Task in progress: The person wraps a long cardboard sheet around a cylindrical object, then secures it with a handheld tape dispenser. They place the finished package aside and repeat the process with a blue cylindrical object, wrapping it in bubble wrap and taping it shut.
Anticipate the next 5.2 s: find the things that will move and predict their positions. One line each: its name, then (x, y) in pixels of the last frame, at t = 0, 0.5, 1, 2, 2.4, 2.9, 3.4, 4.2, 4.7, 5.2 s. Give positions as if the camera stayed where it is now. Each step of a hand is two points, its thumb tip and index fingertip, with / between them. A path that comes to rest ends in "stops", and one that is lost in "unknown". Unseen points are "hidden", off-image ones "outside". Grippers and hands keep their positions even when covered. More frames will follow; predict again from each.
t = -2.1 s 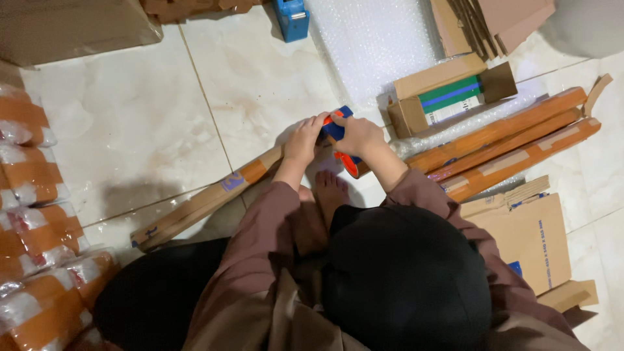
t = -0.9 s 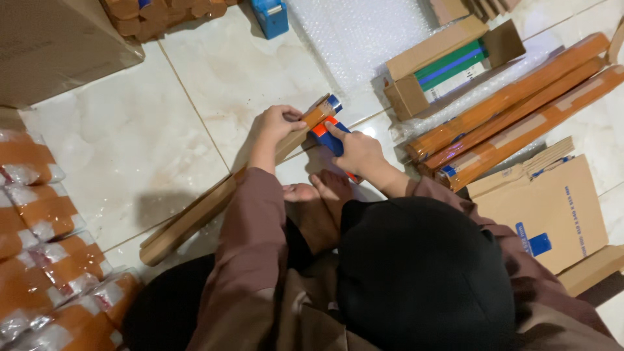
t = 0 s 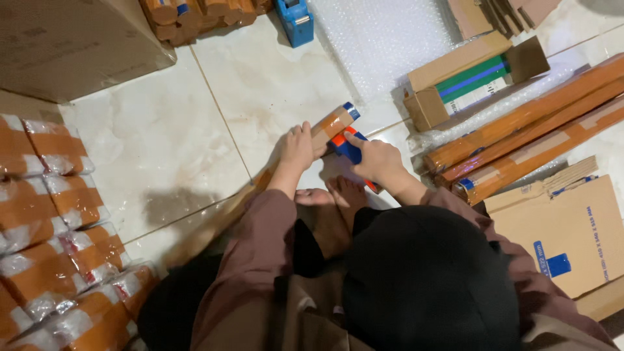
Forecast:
long cardboard-wrapped tube package with orange tape: (255, 187) (245, 186) (238, 168) (251, 154) (291, 150) (320, 147) (314, 100) (308, 102) (297, 103) (306, 101)
blue and orange handheld tape dispenser: (351, 150) (333, 131) (320, 123) (375, 152) (385, 165) (385, 165) (385, 165) (239, 182) (243, 180) (254, 186)
left hand: (325, 151)/(307, 132) (310, 129)/(288, 118) (298, 136)/(291, 118) (288, 110)/(280, 95) (328, 116)/(326, 96) (346, 148)/(333, 101) (255, 188)/(240, 167) (245, 178)/(241, 170) (233, 170)/(231, 155) (247, 184)/(249, 157)
right hand: (353, 168)/(347, 138) (334, 148)/(327, 117) (320, 134)/(315, 106) (369, 150)/(368, 120) (344, 107)/(358, 71) (371, 79)/(377, 71) (390, 102)/(392, 79) (259, 195)/(241, 158) (262, 192)/(244, 157) (268, 200)/(255, 167)

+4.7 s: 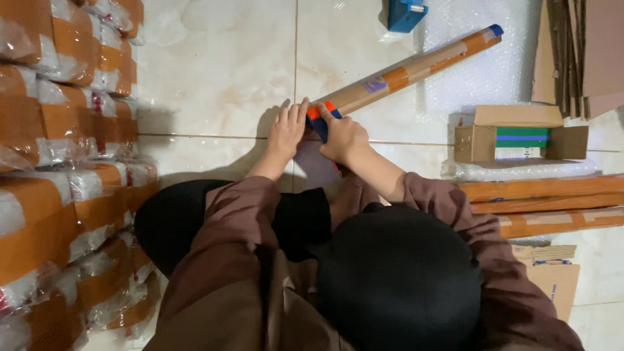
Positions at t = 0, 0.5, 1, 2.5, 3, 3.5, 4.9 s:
long cardboard-wrapped tube package with orange tape: (396, 79) (398, 83) (395, 82) (389, 68) (384, 59) (384, 60) (376, 63)
blue and orange handheld tape dispenser: (325, 125) (332, 135) (330, 135) (337, 126) (333, 121) (328, 115) (391, 165)
left hand: (298, 114)/(306, 98) (298, 135)/(315, 109) (301, 139)/(301, 122) (303, 122)/(292, 114) (294, 120)/(293, 109) (299, 131)/(294, 107) (265, 108)/(264, 77)
right hand: (323, 147)/(320, 106) (327, 156)/(325, 120) (331, 155)/(325, 122) (334, 148)/(331, 111) (332, 144)/(327, 107) (329, 137)/(320, 104) (375, 166)/(371, 127)

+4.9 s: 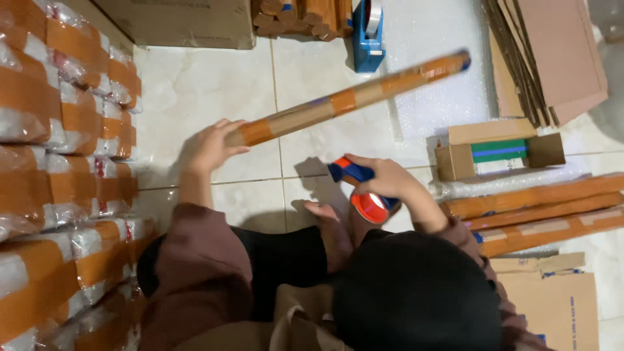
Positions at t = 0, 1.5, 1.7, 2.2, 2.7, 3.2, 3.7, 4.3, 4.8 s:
long cardboard-wrapped tube package with orange tape: (343, 101) (292, 157) (295, 157) (291, 158) (297, 157) (285, 142) (286, 140) (287, 140) (285, 127)
blue and orange handheld tape dispenser: (363, 188) (258, 139) (295, 158) (337, 180) (340, 179) (332, 164) (368, 180) (386, 189) (396, 184)
left hand: (249, 152)/(246, 125) (226, 137)/(233, 106) (225, 137)/(232, 106) (270, 150)/(277, 127) (258, 151)/(252, 118) (299, 167)/(317, 148) (290, 156)/(306, 132) (355, 206)/(376, 167) (357, 192)/(374, 162)
right hand: (352, 192)/(345, 157) (264, 147)/(245, 128) (305, 168)/(284, 148) (349, 191)/(329, 171) (352, 191)/(331, 173) (340, 180)/(323, 159) (371, 193)/(359, 171) (391, 210)/(384, 184) (409, 201)/(393, 179)

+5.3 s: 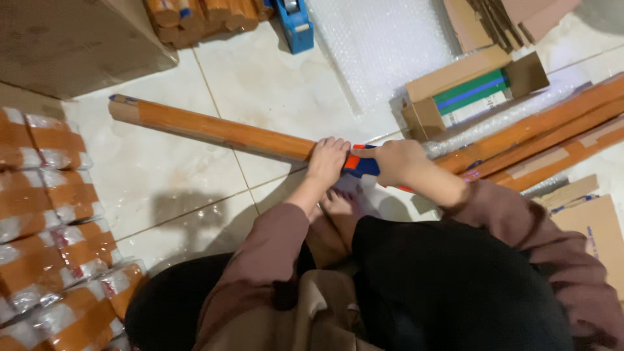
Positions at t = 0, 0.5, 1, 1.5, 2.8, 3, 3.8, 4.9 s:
long cardboard-wrapped tube package with orange tape: (234, 135) (213, 168) outside (212, 200) (248, 144) (244, 139) (198, 123) (105, 292)
blue and orange handheld tape dispenser: (365, 162) (493, 134) (163, 219) (101, 136) (363, 165) (360, 163) (331, 153) (502, 166)
left hand: (342, 157)/(348, 147) (411, 201)/(382, 76) outside outside (235, 133)/(223, 116) (339, 187)/(343, 147) (315, 156)/(325, 125) unknown
right hand: (383, 181)/(372, 164) (516, 196)/(411, 56) (222, 281)/(115, 183) (151, 181)/(31, 94) (374, 184)/(367, 166) (374, 180)/(353, 159) (348, 169)/(339, 154) unknown

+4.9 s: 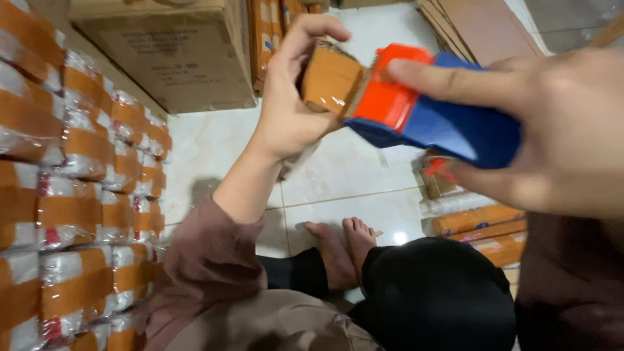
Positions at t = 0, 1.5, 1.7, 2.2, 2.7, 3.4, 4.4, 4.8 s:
long cardboard-wrapped tube package with orange tape: (307, 132) (233, 135) (244, 143) (264, 170) (266, 175) (266, 142) (262, 166) (253, 175)
blue and orange handheld tape dispenser: (434, 112) (349, 201) (352, 205) (357, 210) (377, 219) (353, 177) (371, 196) (381, 205)
left hand: (363, 99)/(345, 39) (137, 57)/(119, 63) (219, 107)/(173, 110) (324, 219)/(332, 184) (346, 232)/(351, 207) (349, 193)/(343, 159) (339, 231)/(303, 165) (336, 211)/(293, 161)
right hand: (441, 168)/(397, 57) (356, 214)/(338, 192) (359, 224)/(343, 197) (365, 226)/(348, 199) (387, 235)/(372, 211) (356, 207)/(345, 176) (350, 232)/(289, 143) (344, 169)/(324, 107)

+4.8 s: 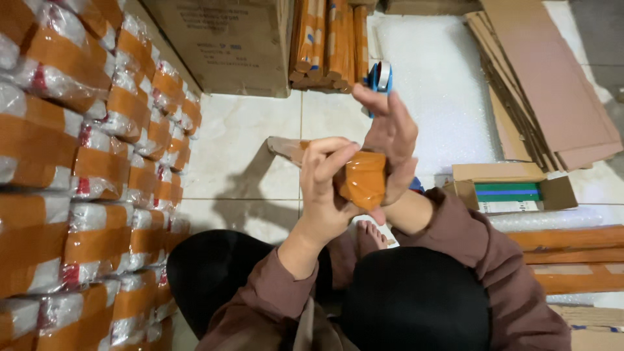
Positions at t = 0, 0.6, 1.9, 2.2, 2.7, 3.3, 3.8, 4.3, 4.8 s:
long cardboard-wrapped tube package with orange tape: (310, 156) (315, 158) (354, 165) (376, 174) (370, 179) (343, 180) (321, 195) (306, 184) (291, 204)
left hand: (386, 206)/(354, 148) (384, 207)/(348, 146) (270, 158)/(265, 141) (195, 156)/(193, 153) (186, 174)/(215, 175) (231, 181)/(245, 172) (251, 212)/(262, 189) (188, 201)/(205, 183) (361, 211)/(336, 192)
right hand: (405, 164)/(396, 98) (392, 146)/(322, 110) (505, 159)/(466, 137) (598, 162)/(554, 147) (568, 140)/(526, 156) (466, 149)/(460, 159) (333, 215)/(317, 183) (375, 194)/(385, 162) (387, 225)/(386, 202)

